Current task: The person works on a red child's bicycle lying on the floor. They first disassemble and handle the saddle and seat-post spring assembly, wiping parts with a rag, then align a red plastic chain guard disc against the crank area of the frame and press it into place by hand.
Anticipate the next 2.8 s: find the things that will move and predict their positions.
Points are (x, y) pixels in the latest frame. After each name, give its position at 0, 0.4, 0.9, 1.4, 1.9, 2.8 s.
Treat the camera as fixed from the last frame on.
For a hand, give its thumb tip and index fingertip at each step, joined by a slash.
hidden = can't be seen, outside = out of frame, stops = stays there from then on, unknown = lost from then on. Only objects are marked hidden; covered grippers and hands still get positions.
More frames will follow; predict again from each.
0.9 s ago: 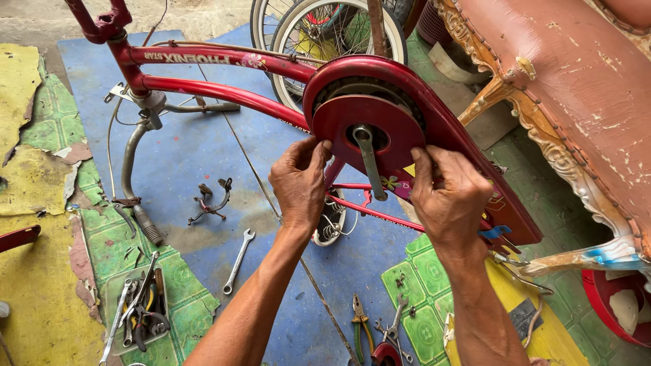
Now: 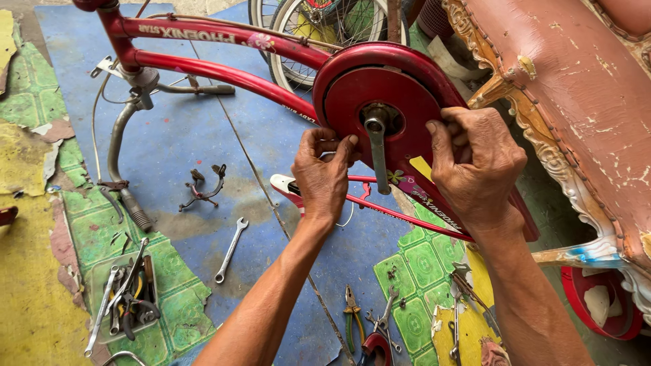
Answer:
left hand: (353, 136)/(339, 138) (346, 132)/(334, 135) (341, 129)/(336, 134) (338, 129)/(338, 134) (338, 131)/(339, 135) (333, 124)/(333, 120)
right hand: (432, 119)/(444, 114) (430, 118)/(441, 109) (428, 106)/(443, 117) (430, 112)/(443, 97) (436, 108)/(443, 103) (434, 110)/(447, 97)

